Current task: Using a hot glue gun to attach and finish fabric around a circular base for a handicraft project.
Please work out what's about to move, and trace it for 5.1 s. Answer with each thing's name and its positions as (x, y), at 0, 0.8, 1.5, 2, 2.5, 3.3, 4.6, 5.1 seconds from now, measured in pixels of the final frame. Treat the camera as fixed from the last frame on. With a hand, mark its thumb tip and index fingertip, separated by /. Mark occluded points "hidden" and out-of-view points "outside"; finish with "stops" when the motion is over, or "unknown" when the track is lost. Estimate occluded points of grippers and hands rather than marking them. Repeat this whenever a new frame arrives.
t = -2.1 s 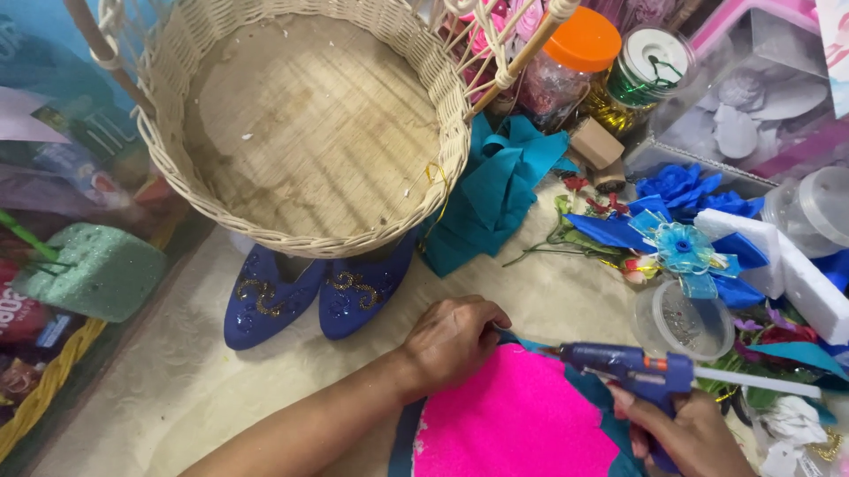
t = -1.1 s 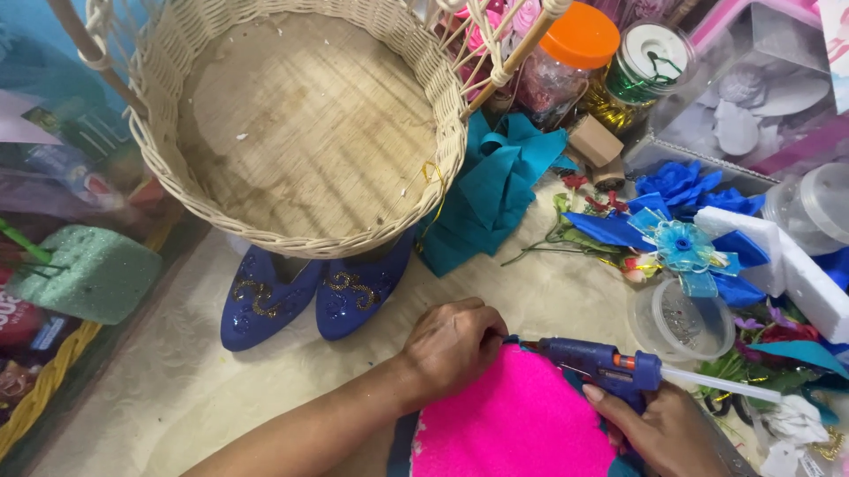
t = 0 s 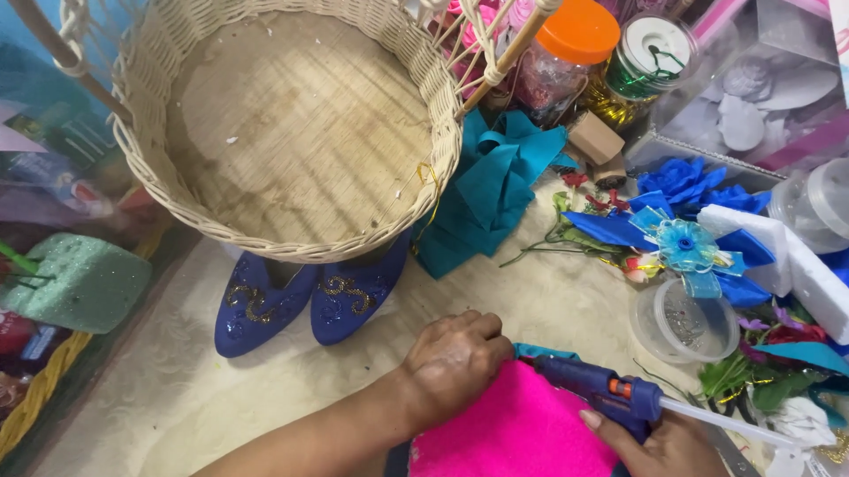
blue hot glue gun: (604, 388) (590, 378) (596, 395) (848, 455) (800, 468) (665, 470) (684, 455) (671, 466)
pink circular base with teal fabric edge: (507, 440) (508, 443) (516, 449) (544, 470) outside (520, 473) (522, 455) (520, 455)
left hand: (493, 355)/(497, 358) (500, 369)/(496, 374) (499, 386)/(491, 387) (528, 392)/(535, 384) (606, 421)/(617, 408) (593, 369)/(606, 393) (591, 393)/(606, 381) (571, 342)/(590, 333)
right hand: (591, 415)/(600, 393) (581, 403)/(598, 376) (584, 422)/(602, 398) outside outside/(741, 462) outside (670, 476)/outside outside

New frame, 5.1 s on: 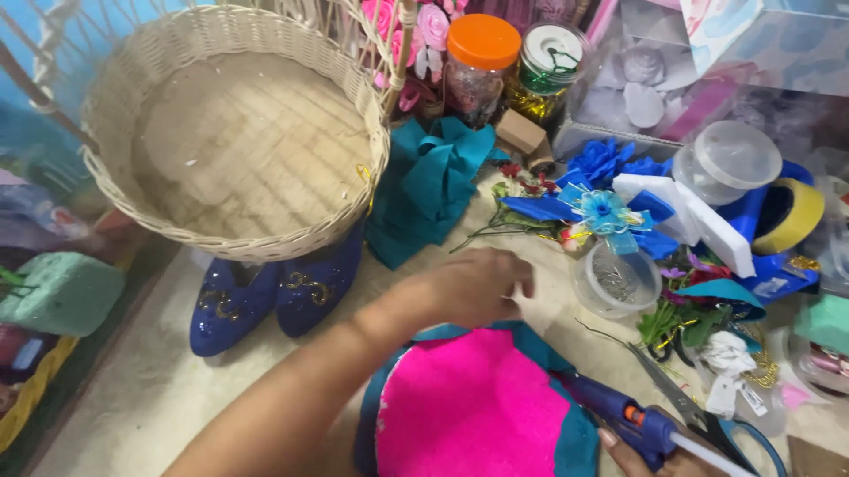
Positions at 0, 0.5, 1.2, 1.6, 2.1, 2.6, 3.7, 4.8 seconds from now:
blue hot glue gun: (621, 416) (629, 404) (641, 387) (606, 368) (667, 440) (621, 360) (583, 375) (596, 373)
pink circular base with teal fabric edge: (474, 416) (474, 412) (476, 412) (474, 413) (501, 419) (492, 411) (487, 410) (483, 405)
left hand: (508, 310)/(525, 300) (411, 360)/(402, 340) (431, 365)/(420, 328) (398, 443)/(385, 396) (444, 384)/(449, 349) (488, 324)/(503, 304) (502, 321)/(511, 322) (489, 322)/(505, 324)

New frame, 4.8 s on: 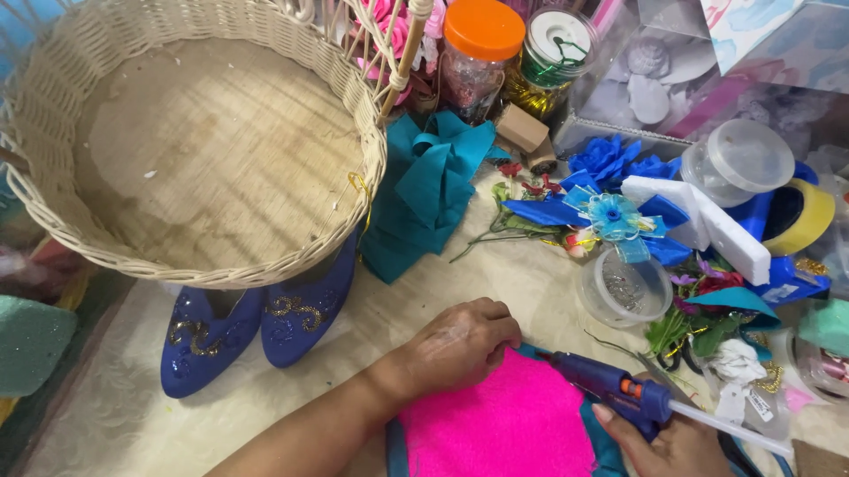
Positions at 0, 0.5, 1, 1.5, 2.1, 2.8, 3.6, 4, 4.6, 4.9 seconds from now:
blue hot glue gun: (614, 390) (608, 400) (606, 400) (631, 393) (618, 404) (598, 411) (587, 392) (568, 394) (575, 379) (553, 395)
left hand: (501, 339)/(518, 341) (503, 349)/(505, 352) (506, 348)/(506, 352) (503, 347)/(504, 352) (503, 346)/(504, 354) (502, 349)/(503, 352) (488, 343)/(511, 334) (478, 342)/(491, 327) (478, 331)/(484, 329) (478, 326)/(483, 327)
right hand: (600, 407)/(610, 385) (594, 417)/(611, 412) (591, 414)/(610, 412) (616, 414)/(633, 402) (605, 420)/(627, 423) (587, 422)/(609, 432) (574, 414)/(599, 420) (564, 417)/(587, 416) (565, 397)/(594, 399) (549, 418)/(567, 400)

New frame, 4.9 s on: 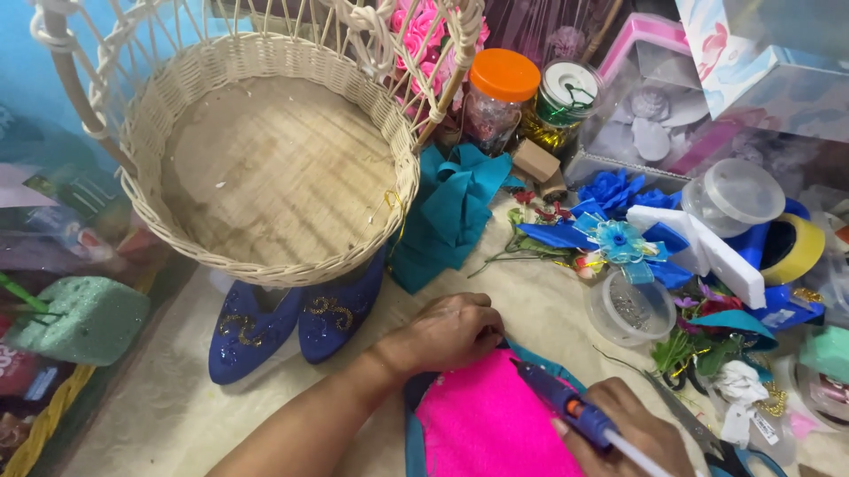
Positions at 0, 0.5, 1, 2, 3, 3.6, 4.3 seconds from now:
blue hot glue gun: (562, 401) (562, 391) (592, 392) (571, 399) (550, 406) (558, 388) (558, 385)
left hand: (493, 334)/(497, 335) (493, 335)/(505, 333) (493, 335)/(507, 339) (485, 332)/(484, 331) (485, 336)/(500, 335) (480, 345)/(499, 334) (467, 348)/(494, 322)
right hand: (559, 422)/(576, 406) (560, 413)/(580, 410) (577, 409)/(597, 410) (560, 413)/(574, 410) (551, 422)/(557, 410) (551, 408)/(561, 397) (547, 405)/(552, 390)

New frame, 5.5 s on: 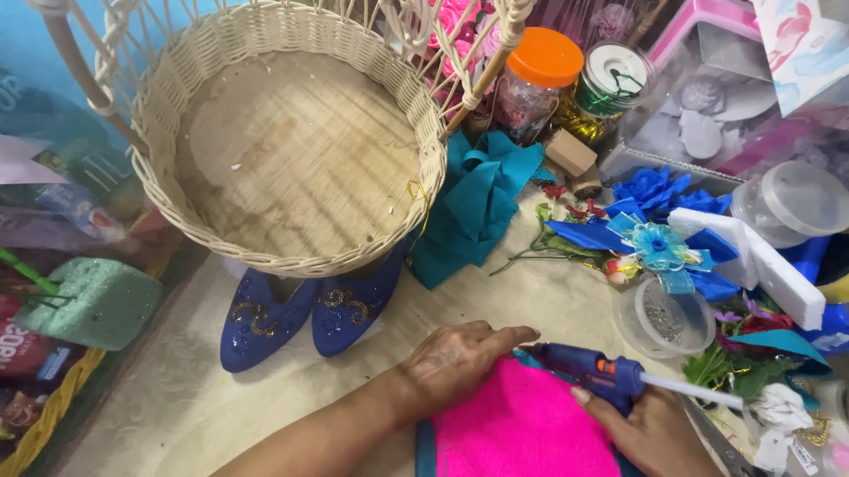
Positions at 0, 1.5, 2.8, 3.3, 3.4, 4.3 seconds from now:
blue hot glue gun: (593, 368) (580, 413) (613, 380) (591, 369) (588, 372) (567, 365)
pink circular base with teal fabric edge: (520, 432) (517, 430) (541, 435) (538, 431) stops
left hand: (487, 355)/(534, 333) (485, 355)/(529, 332) (501, 337)/(505, 336) (493, 339)/(491, 337) (494, 336)/(490, 335) (467, 337)/(471, 336)
right hand: (583, 392)/(582, 368) (569, 427)/(583, 433) (603, 406)/(611, 375) (586, 399)/(618, 409) (580, 395)/(599, 390) (559, 388)/(593, 395)

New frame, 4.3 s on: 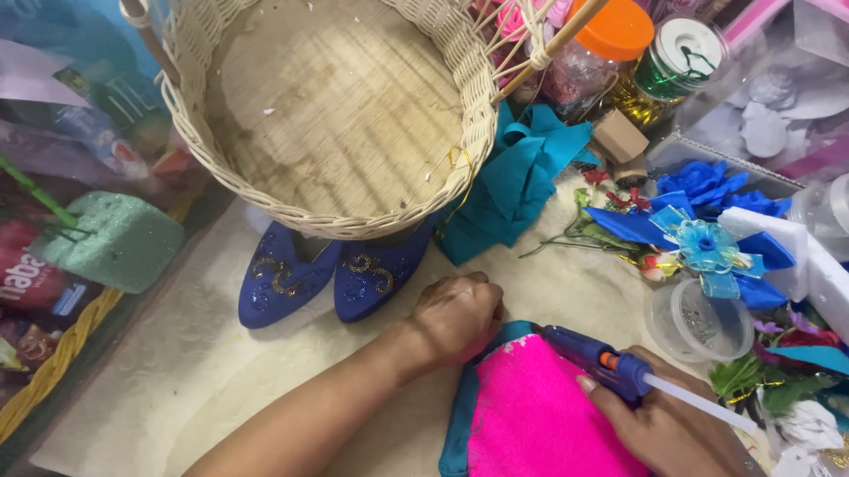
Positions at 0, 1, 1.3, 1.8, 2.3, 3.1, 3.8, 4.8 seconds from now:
blue hot glue gun: (597, 359) (645, 374) (624, 358) (622, 355) (624, 363) (644, 353) (612, 370) (584, 411)
left hand: (493, 319)/(496, 319) (507, 320)/(501, 315) (507, 321)/(502, 318) (497, 322)/(503, 315) (520, 324)/(523, 324) (518, 338)/(542, 297) (520, 355)/(559, 318) (493, 335)/(505, 322)
right hand: (587, 381)/(620, 392) (629, 397)/(641, 379) (614, 380)/(608, 353) (608, 378)/(613, 368) (613, 387)/(622, 370) (631, 373)/(629, 352) (599, 394)/(622, 396) (604, 428)/(607, 425)

